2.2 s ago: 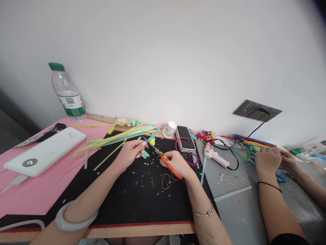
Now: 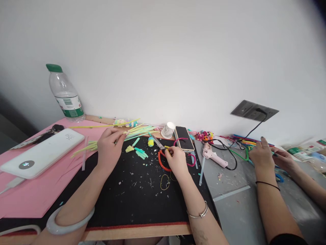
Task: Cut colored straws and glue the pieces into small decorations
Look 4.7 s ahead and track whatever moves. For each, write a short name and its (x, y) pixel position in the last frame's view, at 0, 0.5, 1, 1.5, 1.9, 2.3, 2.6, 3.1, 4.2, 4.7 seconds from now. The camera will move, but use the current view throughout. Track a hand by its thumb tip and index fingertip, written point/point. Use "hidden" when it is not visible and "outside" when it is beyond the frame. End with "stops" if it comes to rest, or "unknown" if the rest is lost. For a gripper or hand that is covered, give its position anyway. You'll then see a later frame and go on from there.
shorter pale yellow straw: (124, 133) (145, 147) (146, 158) (156, 153) (160, 150) (160, 146) (160, 145) (159, 146) (164, 150) (166, 151)
short teal straw piece: hidden hidden hidden (140, 151) (143, 150) (143, 148) (148, 149) (147, 148) (152, 153) (152, 152)
left hand: (125, 133)/(127, 136) (141, 138)/(143, 144) (151, 149)/(151, 157) (143, 147)/(143, 147) (138, 150)/(137, 151) (141, 145)/(142, 144) (148, 148)/(144, 142) (147, 147)/(144, 139) (152, 152)/(150, 149) (151, 151)/(151, 149)
right hand: (167, 150)/(168, 151) (154, 155)/(154, 151) (156, 152)/(155, 152) (166, 146)/(166, 150) (168, 144)/(168, 149) (171, 143)/(172, 146) (169, 144)/(171, 147) (167, 145)/(170, 148) (160, 148)/(162, 154) (159, 150)/(162, 153)

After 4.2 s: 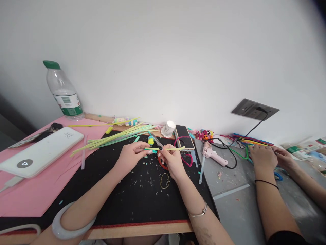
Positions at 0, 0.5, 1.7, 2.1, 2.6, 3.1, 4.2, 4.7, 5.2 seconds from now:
shorter pale yellow straw: (164, 149) (166, 150) (167, 152) (167, 150) (162, 151) (161, 151) (155, 164) (168, 149) (167, 149)
short teal straw piece: (152, 152) (152, 151) (151, 151) (149, 148) (144, 147) (142, 145) (151, 168) (142, 144) hidden
left hand: (152, 151)/(150, 148) (151, 150)/(151, 148) (151, 150)/(151, 150) (154, 151)/(153, 143) (154, 148)/(155, 154) (153, 147)/(152, 151) (158, 180)/(151, 186) (150, 149)/(144, 158) (154, 156)/(146, 159)
right hand: (160, 147)/(162, 153) (159, 149)/(162, 152) (156, 151)/(156, 151) (157, 150)/(157, 150) (156, 150)/(157, 150) (157, 150)/(158, 155) (152, 160)/(155, 170) (167, 145)/(169, 155) (167, 145)/(168, 156)

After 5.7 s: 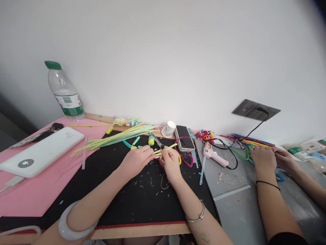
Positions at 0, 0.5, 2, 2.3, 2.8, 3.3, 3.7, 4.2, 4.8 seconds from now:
orange and yellow scissors: (164, 149) (164, 149) (162, 150) (162, 155) (161, 157) (161, 157) (160, 157) (160, 156) (167, 148)
shorter pale yellow straw: (164, 150) (164, 151) (136, 137) (143, 138) (146, 138) (146, 138) (146, 138) (141, 143) (134, 140)
left hand: (155, 155)/(150, 159) (154, 154)/(150, 160) (139, 137)/(141, 140) (142, 139)/(144, 145) (143, 141)/(144, 148) (143, 141)/(143, 148) (144, 140)/(143, 147) (144, 140)/(142, 148) (134, 139)/(135, 137)
right hand: (163, 147)/(162, 159) (164, 146)/(164, 158) (158, 157)/(167, 157) (156, 160)/(166, 163) (156, 160)/(165, 164) (156, 160)/(166, 165) (156, 160)/(167, 164) (158, 160)/(167, 163) (165, 151)/(169, 154)

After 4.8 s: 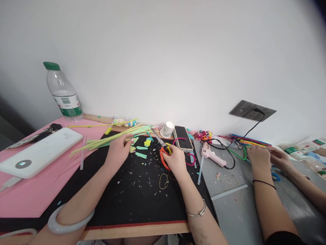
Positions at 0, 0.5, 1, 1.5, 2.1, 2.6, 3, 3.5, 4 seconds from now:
left hand: (133, 140)/(134, 138) (128, 132)/(130, 135) (124, 137)/(126, 134) (125, 144)/(127, 139) (125, 138)/(129, 133) (131, 131)/(130, 124) (127, 127)/(126, 122) (127, 127)/(128, 129) (132, 127)/(134, 128)
right hand: (164, 151)/(167, 154) (164, 152)/(166, 154) (163, 152)/(165, 154) (163, 152)/(165, 154) (163, 153)/(164, 152) (163, 152)/(165, 154) (164, 152)/(165, 152) (164, 152)/(166, 154) (166, 152)/(167, 146)

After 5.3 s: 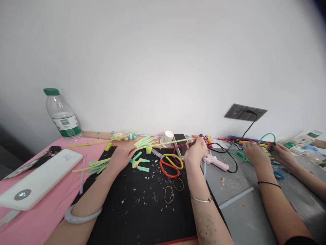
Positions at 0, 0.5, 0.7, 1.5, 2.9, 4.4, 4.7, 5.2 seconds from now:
long pale yellow straw: (166, 143) (177, 142) (160, 127) (118, 147) (127, 145) (125, 139) (133, 143) (151, 133)
left hand: (136, 149)/(137, 152) (135, 146)/(137, 145) (144, 149)/(144, 143) (140, 148)/(142, 153) (148, 153)/(146, 162) (126, 142)/(126, 144) (131, 145)/(130, 146) (136, 147)/(135, 147)
right hand: (201, 134)/(194, 138) (214, 137)/(209, 140) (194, 138)/(191, 139) (163, 155)/(159, 160) (157, 157)/(156, 163) (164, 152)/(164, 155) (170, 150)/(170, 155) (172, 150)/(172, 156)

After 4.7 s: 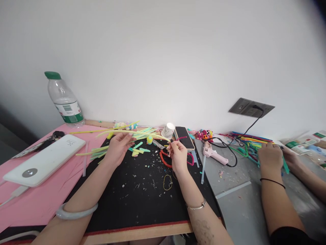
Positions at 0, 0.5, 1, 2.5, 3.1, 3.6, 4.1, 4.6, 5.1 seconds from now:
long pale yellow straw: (135, 132) (153, 123) (131, 135) (177, 144) (182, 146) stops
short mint straw piece: hidden hidden (144, 149) (152, 154) (152, 151) (152, 149) (153, 148) (151, 148) (151, 146)
left hand: (133, 133)/(131, 135) (138, 136)/(137, 136) (132, 132)/(130, 134) (154, 150)/(152, 152) (154, 148)/(155, 151) (152, 145)/(152, 149) (153, 148)/(153, 150) (156, 150)/(155, 150) (153, 148)/(152, 146)
right hand: (172, 141)/(171, 145) (173, 141)/(173, 147) (164, 144)/(164, 148) (154, 151)/(155, 151) (155, 149)/(157, 152) (157, 147)/(159, 152) (159, 146)/(160, 148) (157, 148)/(159, 151) (157, 148)/(158, 151)

